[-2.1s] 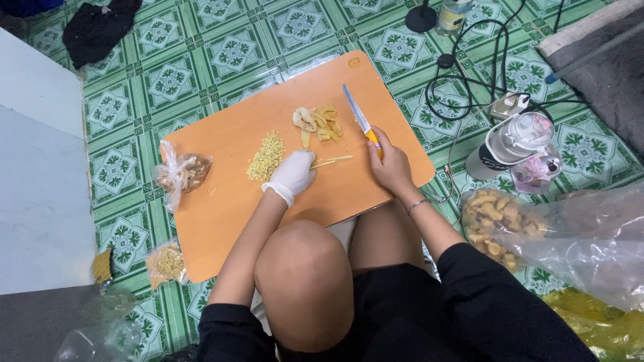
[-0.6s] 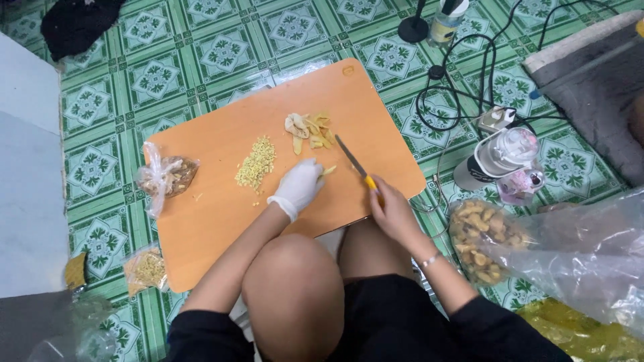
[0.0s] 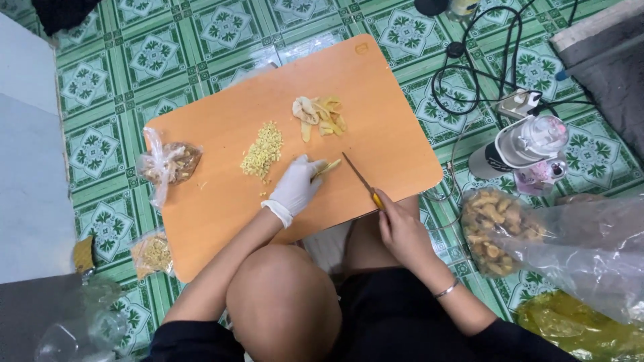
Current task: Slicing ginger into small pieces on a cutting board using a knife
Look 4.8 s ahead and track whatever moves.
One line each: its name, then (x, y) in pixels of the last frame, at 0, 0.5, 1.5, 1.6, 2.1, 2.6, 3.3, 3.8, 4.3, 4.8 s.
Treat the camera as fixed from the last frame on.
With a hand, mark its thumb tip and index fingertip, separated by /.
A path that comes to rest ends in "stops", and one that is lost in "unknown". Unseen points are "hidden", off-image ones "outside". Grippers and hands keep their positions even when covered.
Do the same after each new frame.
left hand: (323, 179)/(327, 167) (323, 179)/(327, 169) (316, 183)/(323, 169) (315, 182)/(322, 169) (322, 180)/(320, 172) (326, 175)/(322, 171) (308, 179)/(325, 160) (311, 178)/(322, 164) (316, 190)/(319, 167) (326, 193)/(325, 171)

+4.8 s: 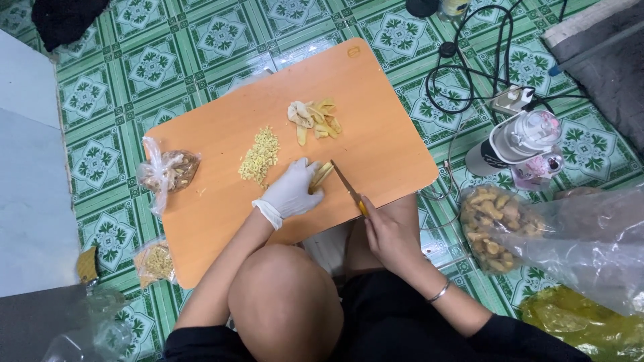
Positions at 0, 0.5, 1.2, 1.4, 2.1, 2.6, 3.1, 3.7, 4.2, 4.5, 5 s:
knife with yellow handle: (356, 197) (353, 200) (354, 186) (347, 193) (342, 175) (348, 162) (348, 163) (349, 164) (366, 175) (404, 192) (356, 193)
left hand: (319, 194)/(317, 172) (324, 179)/(322, 175) (324, 175)/(320, 180) (322, 185)/(315, 192) (316, 184)/(313, 186) (311, 180)/(309, 186) (315, 191)/(310, 190) (310, 181)/(311, 180) (310, 186)/(310, 185) (309, 188)/(309, 187) (310, 192)/(311, 188)
right hand: (369, 223)/(365, 198) (365, 225)/(359, 199) (363, 210)/(358, 181) (360, 218)/(353, 188) (354, 194)/(347, 169) (359, 181)/(350, 157) (359, 181)/(350, 158) (360, 182)/(350, 159) (377, 193)/(370, 174) (422, 210)/(414, 187) (374, 222)/(363, 188)

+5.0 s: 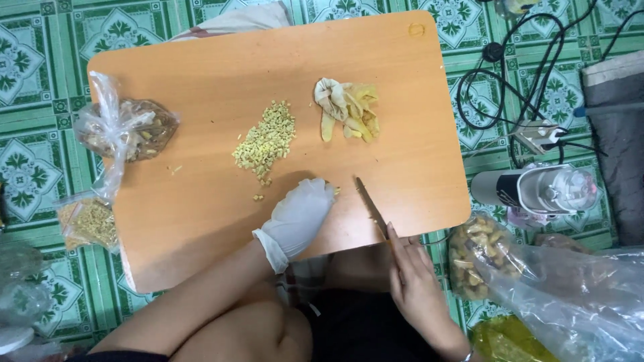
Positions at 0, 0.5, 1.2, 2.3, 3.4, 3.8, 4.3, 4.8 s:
knife with yellow handle: (381, 224) (382, 224) (401, 219) (381, 230) (400, 221) (425, 216) (401, 174) (361, 149)
bunch of thin ginger strips: (335, 191) (335, 193) (328, 196) (331, 202) (331, 199) (328, 208) (326, 212) (327, 216)
left hand: (319, 200)/(321, 195) (318, 199)/(319, 196) (313, 207)/(315, 204) (318, 213)/(320, 208) (319, 211)/(322, 207) (312, 210)/(312, 219) (309, 212)/(309, 223) (314, 218)/(314, 224)
right hand: (394, 264)/(394, 224) (392, 265)/(391, 225) (409, 244)/(408, 218) (383, 267)/(387, 226) (409, 246)/(407, 216) (444, 219)/(428, 213) (417, 178)/(405, 172) (369, 160)/(357, 150)

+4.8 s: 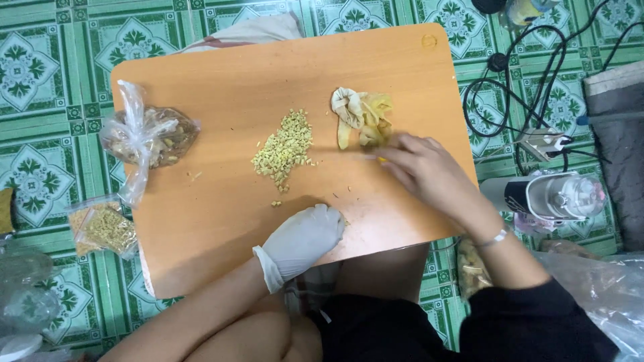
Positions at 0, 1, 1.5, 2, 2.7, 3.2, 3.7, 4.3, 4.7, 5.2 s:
knife with yellow handle: (378, 157) (396, 216) (409, 206) (409, 207) (410, 205) (410, 203) (410, 201) (409, 212) (393, 235) (381, 240)
bunch of thin ginger strips: (343, 222) (347, 212) (342, 217) (339, 214) (345, 215) (347, 214) (350, 215) (347, 201) (343, 200) (341, 202)
left hand: (330, 225)/(330, 231) (334, 216)/(339, 211) (338, 237)/(340, 216) (337, 222)/(334, 221) (338, 222)/(338, 217) (336, 223)/(340, 217) (337, 224)/(343, 220) (337, 212)/(337, 205) (336, 210)/(335, 206) (337, 211)/(334, 210)
right hand: (386, 168)/(374, 158) (404, 235)/(397, 214) (414, 223)/(406, 203) (418, 222)/(409, 204) (418, 221)/(411, 202) (417, 220)/(410, 201) (417, 219)/(412, 200) (411, 235)/(408, 211) (395, 266)/(396, 232) (388, 271)/(390, 239)

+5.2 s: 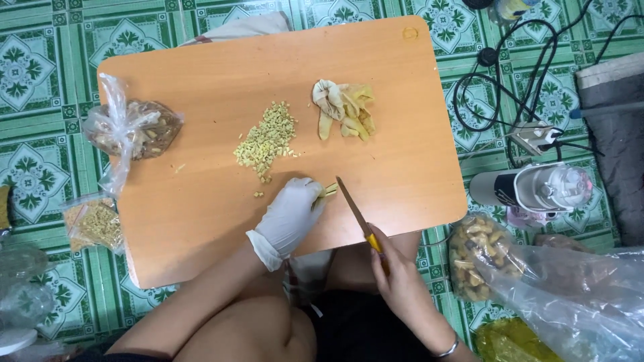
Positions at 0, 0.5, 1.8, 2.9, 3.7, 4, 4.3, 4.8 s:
left hand: (322, 201)/(319, 199) (322, 202)/(320, 202) (329, 200)/(331, 189) (326, 203)/(327, 192) (325, 195)/(327, 182) (324, 197)/(325, 187) stops

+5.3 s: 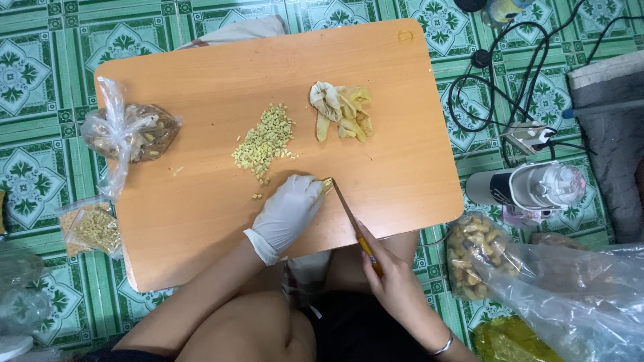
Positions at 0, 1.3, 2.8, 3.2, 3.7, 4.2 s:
knife with yellow handle: (357, 229) (357, 223) (344, 210) (344, 215) (342, 213) (337, 204)
right hand: (366, 261)/(363, 222) (363, 255)/(363, 218) (353, 242)/(351, 206) (357, 243)/(355, 211) (354, 242)/(351, 210) (346, 234)/(347, 199)

